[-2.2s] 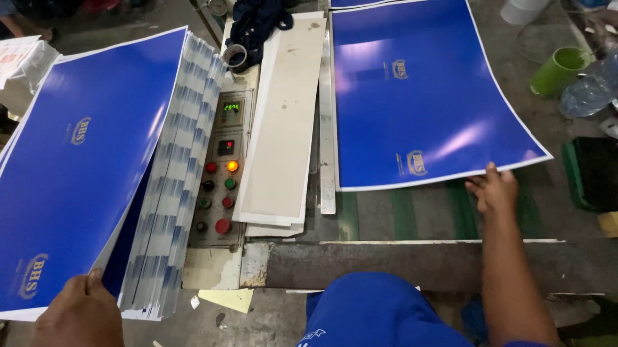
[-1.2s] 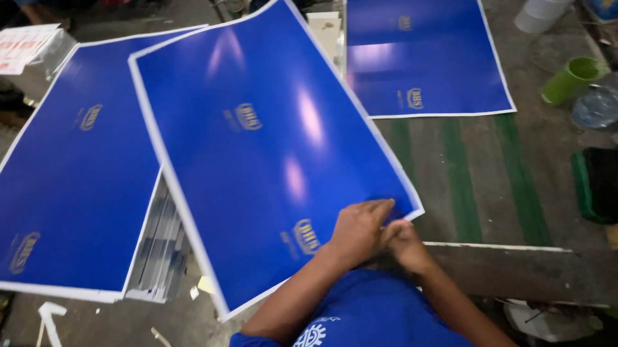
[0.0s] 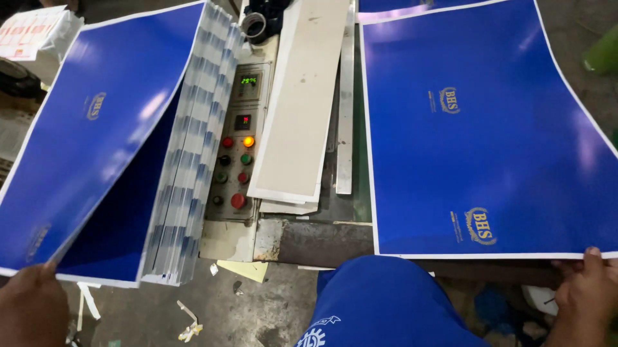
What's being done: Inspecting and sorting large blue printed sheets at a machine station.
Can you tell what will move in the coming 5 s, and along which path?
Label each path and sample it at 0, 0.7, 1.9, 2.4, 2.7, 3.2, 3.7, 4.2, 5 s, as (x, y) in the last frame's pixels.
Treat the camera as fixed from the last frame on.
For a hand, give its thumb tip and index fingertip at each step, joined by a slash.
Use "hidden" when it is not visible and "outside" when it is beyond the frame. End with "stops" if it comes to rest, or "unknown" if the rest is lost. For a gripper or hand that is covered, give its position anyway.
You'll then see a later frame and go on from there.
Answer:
blue BHS printed sheet: (478, 130) (462, 101) (407, 14) (407, 14) (407, 14) (407, 14) (407, 14) hidden hidden
blue BHS printed sheet: (97, 135) (111, 146) (269, 145) (398, 138) (437, 135) (478, 133) (460, 115) (433, 33) (433, 33)
blue BHS printed sheet: (116, 227) (116, 227) (116, 227) (116, 227) (99, 145) (109, 134) (117, 148) (157, 171) (299, 133)
left hand: (73, 266)/(70, 273) (125, 231)/(119, 246) (404, 227)/(405, 202) (233, 218)/(206, 212) (192, 256)/(181, 264) (94, 244)/(91, 259) (159, 212)/(153, 219) (278, 215)/(272, 209) (391, 237)/(386, 212)
right hand: (590, 253)/(593, 243) (527, 183)/(524, 179) (417, 217)/(411, 221) (531, 223)/(527, 210) (569, 240)/(572, 224) (583, 257)/(588, 251) (535, 205)/(532, 202) (468, 208)/(468, 195) (428, 209)/(428, 215)

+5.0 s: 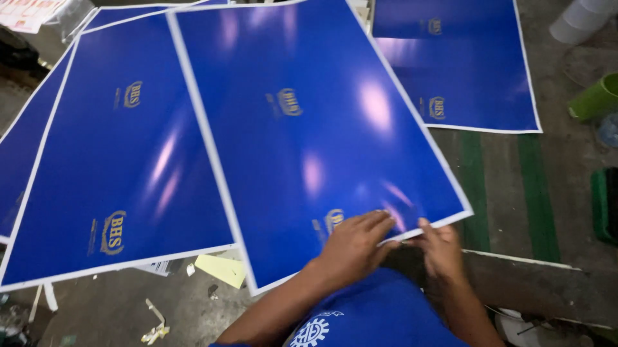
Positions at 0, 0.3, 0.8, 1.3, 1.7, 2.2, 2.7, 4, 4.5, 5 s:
blue BHS printed sheet: (309, 140) (381, 142) (450, 141) (484, 151) (490, 141) (425, 22) stops
blue BHS printed sheet: (121, 149) (121, 149) (158, 128) (158, 118) (147, 117) (192, 135) (289, 166) (464, 151) (464, 155) (452, 129)
blue BHS printed sheet: hidden hidden hidden (236, 114) (236, 114) (236, 114) (236, 114) (174, 146) (186, 139) (185, 141)
left hand: (393, 244)/(390, 220) (280, 221)/(274, 207) (225, 242)/(217, 224) (163, 197)/(149, 209) (117, 186)/(122, 199) (262, 208)/(256, 208) (394, 220)/(391, 213) (230, 197)/(229, 190) (263, 187)/(262, 185) (265, 189)/(265, 186)
right hand: (424, 226)/(423, 232) (481, 233)/(482, 227) (559, 267)/(564, 255) (566, 292)/(568, 286) (534, 251)/(535, 247) (492, 233)/(504, 225) (371, 242)/(371, 231) (537, 269)/(546, 261) (516, 271)/(526, 263) (493, 225)/(498, 220)

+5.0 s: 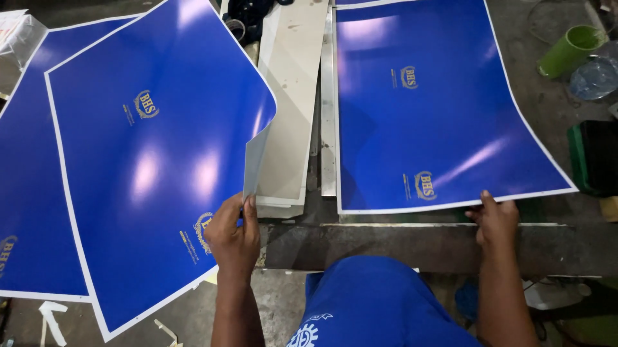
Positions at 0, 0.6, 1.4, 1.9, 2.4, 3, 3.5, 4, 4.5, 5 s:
blue BHS printed sheet: (430, 106) (366, 8) (366, 8) (366, 8) (366, 8) (366, 8) (366, 8) (366, 8) hidden hidden
blue BHS printed sheet: (159, 159) (249, 153) (356, 132) (405, 132) (440, 132) (439, 121) outside stops
blue BHS printed sheet: (34, 183) (34, 183) (34, 183) (34, 183) (76, 145) (95, 147) (138, 165) (239, 152) (340, 142) (412, 138)
left hand: (249, 197)/(248, 193) (366, 213)/(366, 195) (140, 239)/(121, 239) (117, 281)/(83, 288) (99, 279)/(87, 291) (102, 253)/(93, 259) (230, 235)/(229, 224) (373, 199)/(368, 189) (226, 208)/(227, 199) (119, 288)/(97, 300)
right hand: (485, 194)/(490, 188) (396, 214)/(391, 200) (475, 199)/(481, 190) (530, 206)/(524, 202) (546, 244)/(551, 239) (506, 217)/(511, 211) (477, 195)/(482, 186) (359, 232)/(356, 226) (431, 211)/(424, 211) (500, 213)/(500, 202)

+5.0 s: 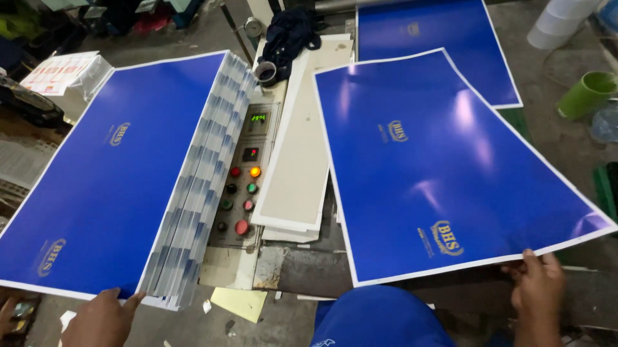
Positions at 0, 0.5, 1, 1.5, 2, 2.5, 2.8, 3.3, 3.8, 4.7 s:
blue BHS printed sheet: (430, 169) (468, 161) (458, 165) (448, 136) (443, 91) stops
blue BHS printed sheet: (116, 173) (136, 151) (200, 165) (200, 178) (266, 192) (346, 165) (400, 162) (434, 156) (466, 166) (450, 130)
blue BHS printed sheet: hidden (107, 180) (107, 180) (107, 180) (107, 180) (107, 180) (107, 180) (108, 176) (172, 146) (216, 179)
left hand: (143, 295)/(122, 305) (84, 278)/(74, 290) (252, 231)/(249, 232) (282, 234)/(280, 226) (386, 234)/(384, 226) (305, 231)/(304, 216) (161, 265)/(139, 273) (103, 288)/(92, 300) (154, 281)/(150, 278) (309, 234)/(307, 226)
right hand: (524, 249)/(524, 239) (563, 277)/(566, 268) (544, 281)/(545, 274) (509, 237)/(510, 229) (396, 258)/(394, 240) (439, 249)/(439, 252) (499, 247)/(500, 242) (555, 263)/(557, 256) (574, 283)/(578, 278) (517, 240)/(524, 230)

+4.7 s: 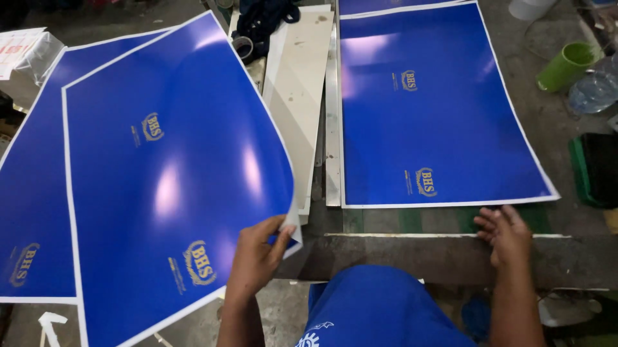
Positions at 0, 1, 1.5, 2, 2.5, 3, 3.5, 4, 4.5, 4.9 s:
blue BHS printed sheet: (430, 108) (354, 64) (354, 64) (354, 64) (354, 64) (354, 64) hidden hidden hidden hidden
blue BHS printed sheet: (174, 178) (326, 154) (372, 142) (419, 143) (439, 145) (426, 121) (385, 84) stops
blue BHS printed sheet: (37, 178) (37, 178) (37, 178) (49, 185) (150, 173) (169, 182) (200, 188) (272, 150) (349, 139) (396, 134)
blue BHS printed sheet: hidden hidden hidden (41, 198) (41, 198) (41, 198) (41, 198) (41, 198) (41, 198) (50, 188)
left hand: (292, 224)/(289, 215) (282, 219)/(278, 209) (137, 288)/(113, 300) (73, 287)/(60, 308) (243, 229)/(237, 229) (285, 226)/(281, 222) (343, 219)/(342, 210) (383, 238)/(380, 218) (173, 257)/(156, 260) (133, 291)/(126, 303)
right hand: (494, 212)/(500, 202) (438, 220)/(435, 221) (498, 219)/(493, 212) (549, 237)/(542, 231) (554, 261)/(553, 264) (514, 210)/(512, 207) (424, 227)/(421, 214) (406, 229)/(399, 223) (464, 225)/(463, 214) (521, 230)/(521, 218)

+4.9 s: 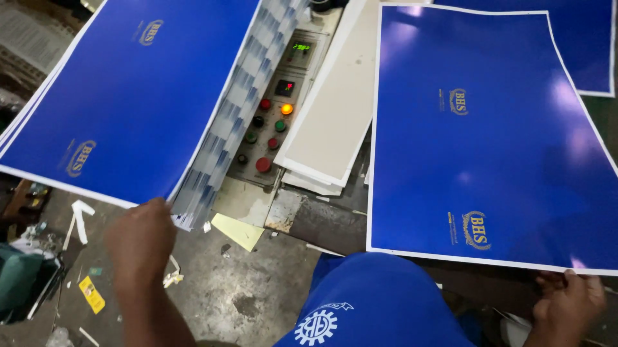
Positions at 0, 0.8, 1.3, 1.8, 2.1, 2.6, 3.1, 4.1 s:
blue BHS printed sheet: (478, 135) (539, 160) (542, 134) (585, 79) stops
blue BHS printed sheet: (135, 82) (203, 81) (196, 78) (264, 122) (316, 121) (450, 128) (497, 148) (520, 168)
blue BHS printed sheet: hidden (237, 167) (237, 167) (237, 167) (237, 167) (237, 167) (191, 78) (305, 72)
left hand: (169, 209)/(161, 217) (181, 166)/(158, 182) (161, 166)/(156, 172) (348, 208)/(349, 199) (440, 228)/(440, 218) (320, 188)/(317, 177) (235, 184)/(236, 173) (317, 174)/(316, 177)
right hand: (565, 275)/(570, 264) (582, 314)/(589, 305) (558, 259)/(558, 251) (480, 238)/(478, 226) (405, 240)/(407, 222) (515, 245)/(520, 244) (580, 284)/(583, 276) (572, 303)/(577, 299)

